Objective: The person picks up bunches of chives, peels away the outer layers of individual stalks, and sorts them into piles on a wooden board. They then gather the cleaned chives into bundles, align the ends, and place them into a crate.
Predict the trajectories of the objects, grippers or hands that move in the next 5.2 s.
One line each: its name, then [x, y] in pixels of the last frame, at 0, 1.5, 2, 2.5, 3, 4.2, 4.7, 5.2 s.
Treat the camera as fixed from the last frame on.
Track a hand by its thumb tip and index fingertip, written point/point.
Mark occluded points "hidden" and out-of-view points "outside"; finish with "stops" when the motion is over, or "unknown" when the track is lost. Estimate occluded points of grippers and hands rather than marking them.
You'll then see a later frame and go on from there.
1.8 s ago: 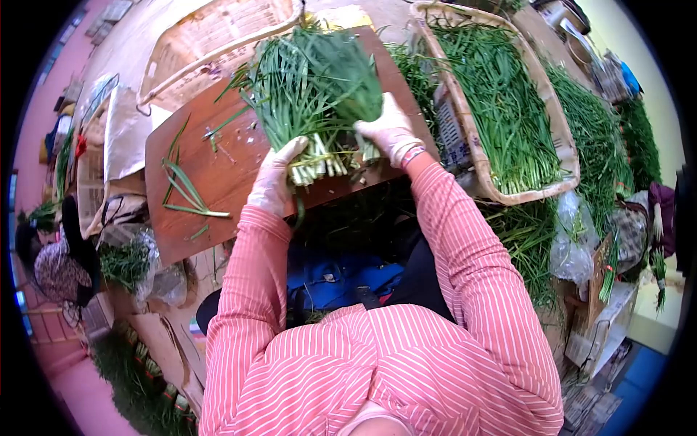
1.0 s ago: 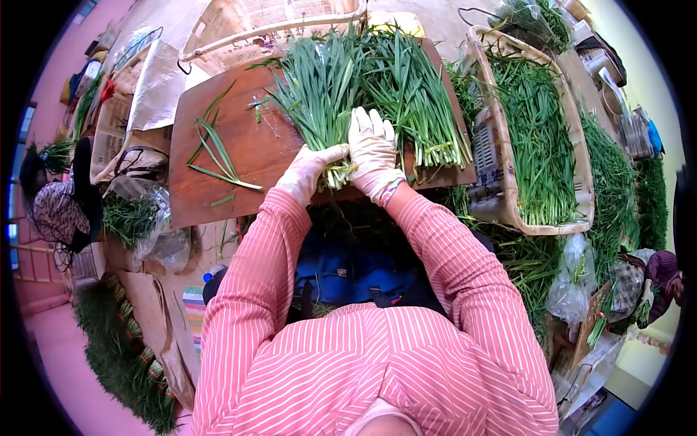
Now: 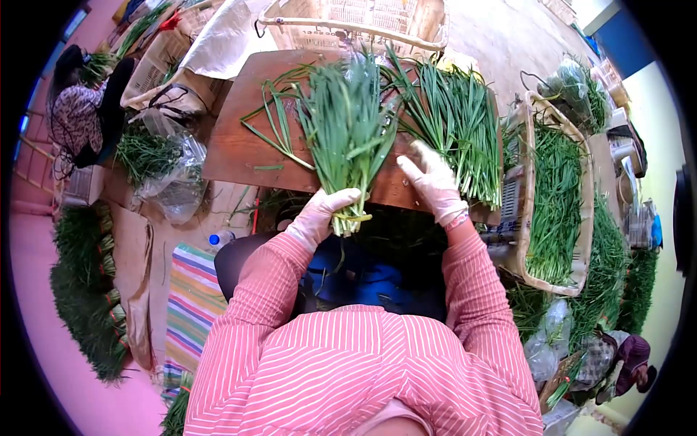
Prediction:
large bunch of chives: [345, 136] [416, 161] [417, 172] [436, 190] [366, 203] [422, 172] [412, 171] [387, 86]
left hand: [354, 193]/[360, 185] [378, 189]/[376, 194] [384, 189]/[387, 178] [395, 200]/[401, 210] [367, 271]/[368, 245] [356, 163]/[367, 151] [366, 158]/[375, 148] [391, 136]/[387, 107]
right hand: [401, 162]/[418, 145] [546, 353]/[543, 342] outside [549, 353]/[550, 340] [399, 209]/[374, 203] [450, 135]/[441, 129] [434, 136]/[423, 128] [367, 118]/[372, 87]

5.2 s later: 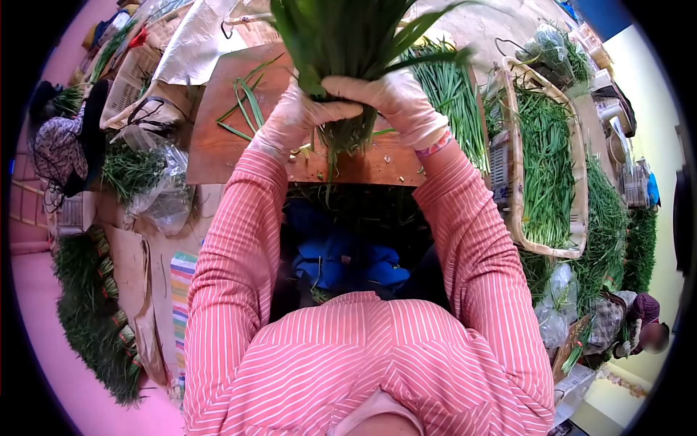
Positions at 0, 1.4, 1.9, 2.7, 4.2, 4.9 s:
large bunch of chives: [346, 60] [357, 107] [346, 104] stops
few chive stalks: [246, 107] [246, 107] [249, 121] [213, 154] [290, 178] [283, 181]
left hand: [359, 110]/[352, 83] [325, 72]/[304, 82] [268, 137]/[275, 144] [216, 159]/[241, 140] [306, 188]/[323, 191] [299, 183]/[315, 183]
right hand: [330, 95]/[334, 64] [438, 127]/[436, 126] [307, 176]/[331, 179] [340, 179]/[360, 182] [317, 237]/[322, 247] [365, 222]/[380, 230]

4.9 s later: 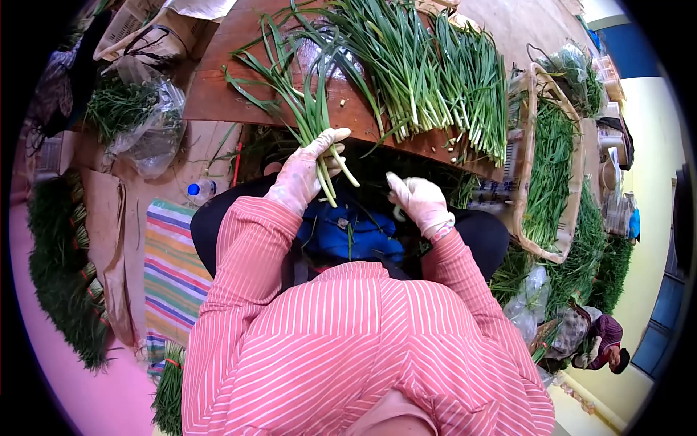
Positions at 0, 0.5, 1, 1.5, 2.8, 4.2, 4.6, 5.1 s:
few chive stalks: [310, 125] [292, 112] [286, 128] [234, 50] [262, 59] stops
small bundle of chives: hidden hidden hidden hidden [320, 102] [316, 90] [337, 100] [304, 103]
left hand: [327, 131]/[342, 135] [312, 122]/[330, 118] [317, 141]/[322, 143] [266, 56]/[259, 64] [349, 121]/[361, 125] [338, 106]/[352, 107] [360, 112]/[379, 119] [330, 108]/[343, 110]
right hand: [387, 187]/[397, 197] [359, 201]/[364, 205] [332, 191]/[338, 191] [352, 157]/[356, 143] [367, 141]/[363, 147] [420, 120]/[435, 124] [389, 144]/[394, 140] [384, 195]/[395, 196]

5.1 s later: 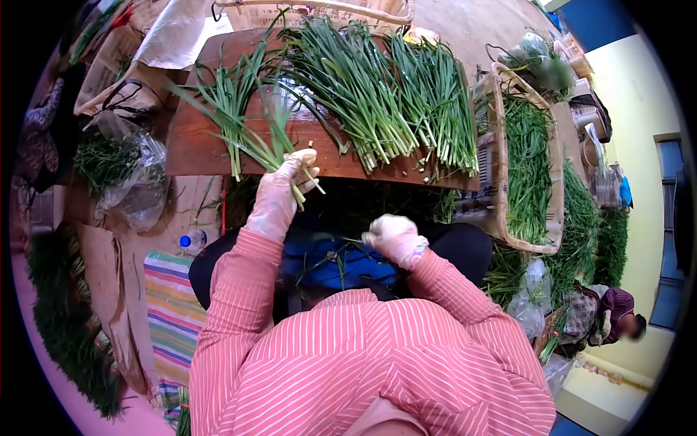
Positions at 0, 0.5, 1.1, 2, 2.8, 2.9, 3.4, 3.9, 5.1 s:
small bundle of chives: [272, 153] [302, 138] [347, 141] [289, 136] [296, 138] [293, 136] [316, 147] [293, 141] [317, 157]
left hand: [297, 155]/[310, 154] [316, 155]/[333, 157] [361, 174]/[366, 172] [311, 154]/[323, 154] [325, 154]/[337, 155] [322, 154]/[334, 154] [334, 158]/[351, 163] [317, 151]/[329, 155] [338, 166]/[348, 166]
right hand: [362, 228]/[374, 226] [365, 187]/[369, 192] [355, 206]/[359, 214] [400, 175]/[407, 179] [392, 128]/[388, 112] [405, 122]/[401, 108] [348, 188]/[342, 181] [396, 151]/[413, 150] [365, 189]/[362, 199]

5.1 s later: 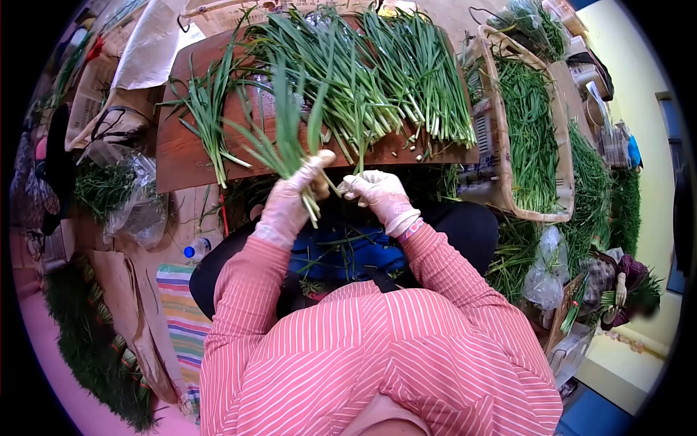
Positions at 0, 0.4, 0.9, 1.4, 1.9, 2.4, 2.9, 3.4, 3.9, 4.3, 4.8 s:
small bundle of chives: [292, 153] [306, 158] [214, 145] [305, 134] [333, 127] [307, 134] [186, 120] [264, 139] [307, 152] [191, 148] [250, 146]
left hand: [314, 159]/[326, 156] [329, 172]/[335, 177] [248, 153]/[260, 145] [311, 151]/[330, 148] [342, 153]/[350, 150] [324, 153]/[331, 150] [228, 140]/[250, 109] [291, 151]/[302, 142] [330, 174]/[341, 174] [204, 173]/[228, 149] [279, 163]/[297, 154]
right hand: [350, 177]/[348, 188] [338, 198]/[349, 200] [372, 165]/[383, 158] [344, 169]/[350, 172] [347, 189]/[347, 188] [366, 229]/[365, 220] [378, 208]/[375, 208] [382, 132]/[390, 136] [341, 216]/[354, 216] [359, 149]/[368, 143] [348, 143]/[361, 142]

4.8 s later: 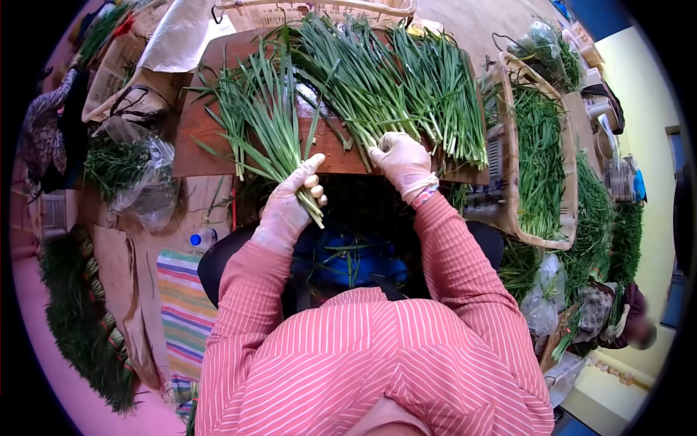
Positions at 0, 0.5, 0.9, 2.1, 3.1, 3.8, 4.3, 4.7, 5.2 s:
small bundle of chives: [278, 142] [273, 144] [280, 139] [306, 157] [377, 158] [288, 151] [295, 68] [317, 140] [311, 160]
left hand: [305, 161]/[321, 156] [304, 161]/[316, 157] [310, 161]/[321, 157] [327, 177]/[345, 168] [332, 186]/[348, 186] [352, 175]/[338, 151] [331, 107]/[331, 106] [342, 157]/[355, 144] [345, 186]/[344, 167]
right hand: [370, 151]/[382, 153] [375, 210]/[380, 207] [362, 152]/[374, 149] [322, 234]/[329, 253] [382, 210]/[370, 225] [352, 234]/[360, 224] [378, 197]/[382, 187] [348, 208]/[373, 168] [346, 245]/[360, 206]

